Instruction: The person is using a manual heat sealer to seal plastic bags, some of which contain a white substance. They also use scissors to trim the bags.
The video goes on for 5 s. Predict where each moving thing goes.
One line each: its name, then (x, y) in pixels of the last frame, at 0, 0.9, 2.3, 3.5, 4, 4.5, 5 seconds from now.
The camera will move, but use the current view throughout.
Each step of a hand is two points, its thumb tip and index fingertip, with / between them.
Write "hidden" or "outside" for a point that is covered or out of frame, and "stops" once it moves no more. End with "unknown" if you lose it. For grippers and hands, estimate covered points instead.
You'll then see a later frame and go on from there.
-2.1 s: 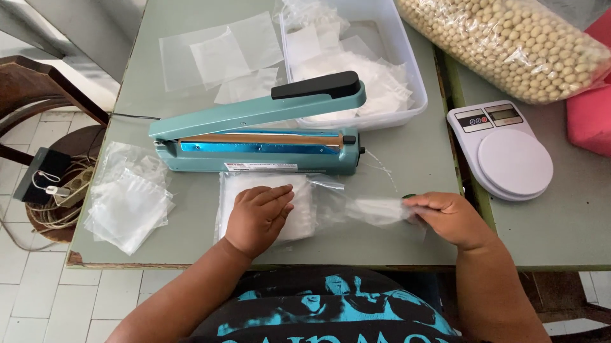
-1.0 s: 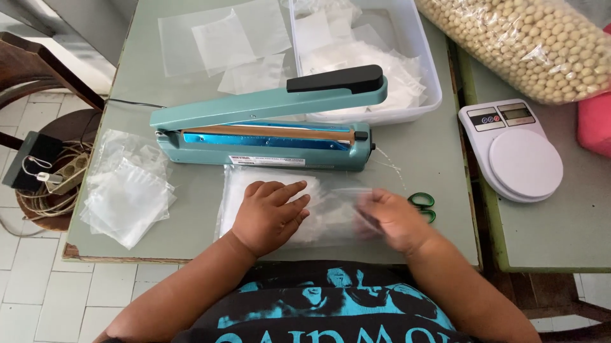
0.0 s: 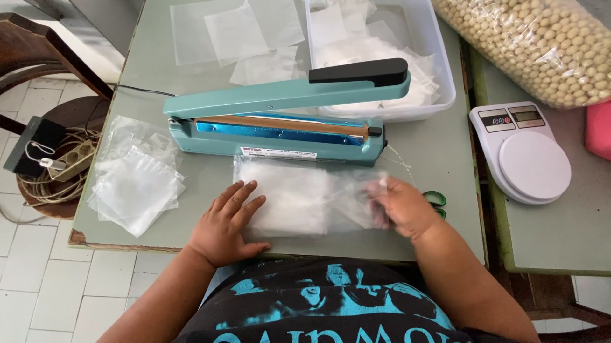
small clear plastic bag: (348, 200) (322, 204) hidden hidden hidden hidden hidden
clear empty plastic bag: hidden hidden hidden (392, 52) (406, 6) outside (374, 239)
left hand: (272, 247)/(265, 198) (264, 248)/(263, 201) (254, 240)/(247, 210) (257, 237)/(250, 214) (257, 237)/(250, 212) (249, 233)/(247, 205) (313, 222)/(322, 159)
right hand: (367, 184)/(367, 195) (345, 205)/(351, 206) (385, 32)/(396, 27) (388, 31)/(390, 31) outside outside (432, 185)/(429, 179)

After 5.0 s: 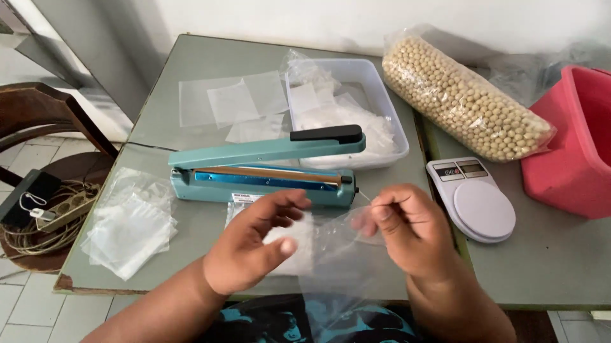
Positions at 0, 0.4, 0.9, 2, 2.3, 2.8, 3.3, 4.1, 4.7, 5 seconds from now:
teal heat sealer: (264, 171) (264, 171) (264, 171) (264, 171) (264, 171) (270, 156) (269, 172) (269, 180) stops
clear empty plastic bag: (342, 255) (333, 252) (317, 256) (291, 205) (294, 207) stops
left hand: (293, 241)/(300, 195) (301, 237)/(315, 228) (296, 224)/(301, 219) (271, 190)/(289, 198) (274, 188)/(291, 201) (274, 187)/(291, 203) (274, 188)/(290, 205) (274, 191)/(291, 205) (278, 194)/(291, 203) (278, 194)/(292, 203)
right hand: (380, 210)/(379, 207) (367, 222)/(367, 215) (338, 252)/(348, 206) (316, 178)/(312, 168) (339, 153)/(334, 153) (337, 163)/(354, 144) (328, 173)/(337, 155) (333, 186)/(345, 170) stops

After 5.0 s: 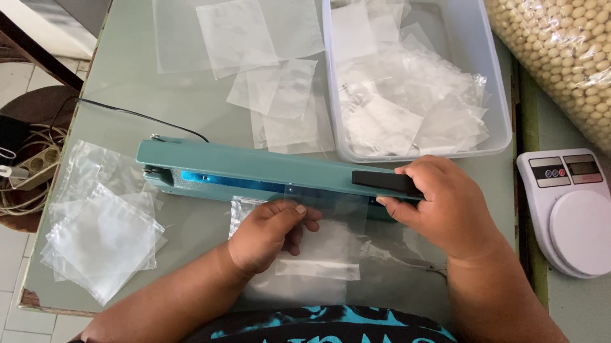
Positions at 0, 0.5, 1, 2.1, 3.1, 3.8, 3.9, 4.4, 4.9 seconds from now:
right hand: (384, 201)/(402, 174) (384, 202)/(401, 174) (385, 201)/(400, 173) (385, 202)/(401, 172) (400, 200)/(413, 172) (412, 195)/(447, 159) (422, 195)/(470, 169) (447, 179)/(444, 157) (373, 202)/(367, 187)

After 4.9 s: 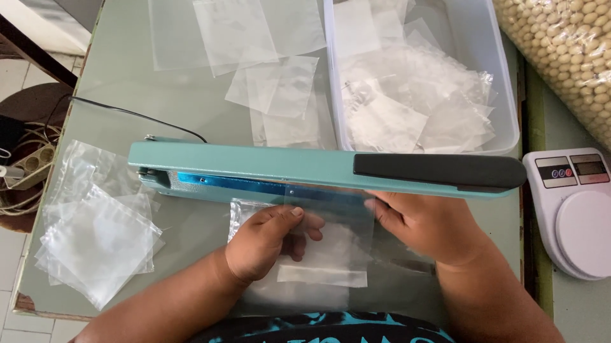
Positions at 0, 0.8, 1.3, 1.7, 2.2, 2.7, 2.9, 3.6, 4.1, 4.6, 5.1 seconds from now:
clear empty plastic bag: (327, 236) (328, 233) (329, 234) (333, 238) (333, 243) (329, 242) (321, 240) (329, 250) (332, 238) (332, 237) (331, 233)
left hand: (298, 209)/(321, 224) (298, 211)/(321, 223) (298, 211)/(320, 232) (302, 218)/(320, 239) (303, 233)/(328, 235) (300, 228)/(322, 227) (297, 227)/(315, 208) (299, 268)/(297, 195) (297, 223)/(316, 227) (299, 219)/(320, 234) (290, 217)/(315, 229)
right hand: (376, 204)/(370, 189) (374, 196)/(369, 192) (382, 196)/(373, 191) (385, 202)/(379, 198) (387, 211)/(383, 208) (394, 208)/(385, 198) (395, 218)/(389, 204) (359, 253)/(352, 227) (348, 221)/(350, 184) (354, 216)/(355, 193) (414, 220)/(446, 183)

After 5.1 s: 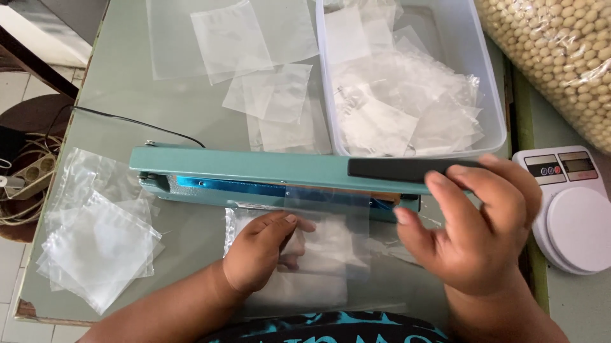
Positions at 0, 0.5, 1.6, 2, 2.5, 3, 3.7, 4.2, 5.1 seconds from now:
left hand: (287, 218)/(312, 230) (289, 216)/(311, 228) (292, 220)/(312, 232) (296, 223)/(315, 227) (298, 225)/(314, 227) stops
right hand: (404, 215)/(433, 179) (380, 194)/(404, 178) (358, 192)/(389, 173) (358, 193)/(394, 177) (358, 192)/(394, 178) (359, 191)/(395, 179) (359, 190)/(394, 178) (362, 193)/(392, 178) (364, 199)/(393, 179)

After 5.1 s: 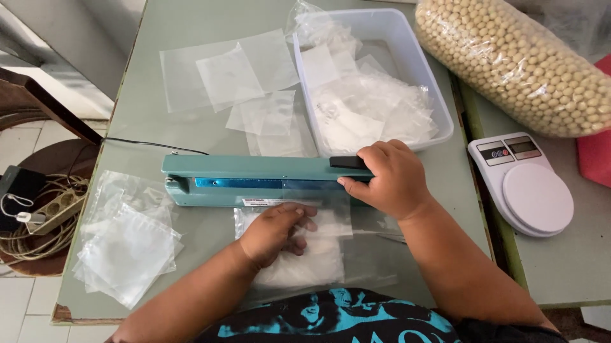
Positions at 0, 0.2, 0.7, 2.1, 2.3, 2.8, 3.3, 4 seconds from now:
clear empty plastic bag: (317, 209) (317, 210) (318, 209) (318, 205) (318, 204) (318, 207) (324, 223) (363, 246)
left hand: (298, 212)/(313, 212) (295, 204)/(312, 213) (296, 205)/(311, 212) (297, 206)/(315, 213) (298, 206)/(316, 213) (297, 206)/(313, 215) (305, 223)/(320, 233) (315, 251)/(324, 248)
right hand: (344, 180)/(363, 160) (343, 179)/(363, 161) (352, 176)/(361, 158) (346, 190)/(352, 216) (345, 191)/(352, 215) (345, 193)/(349, 212) (356, 207)/(357, 219) (410, 225)/(402, 232)

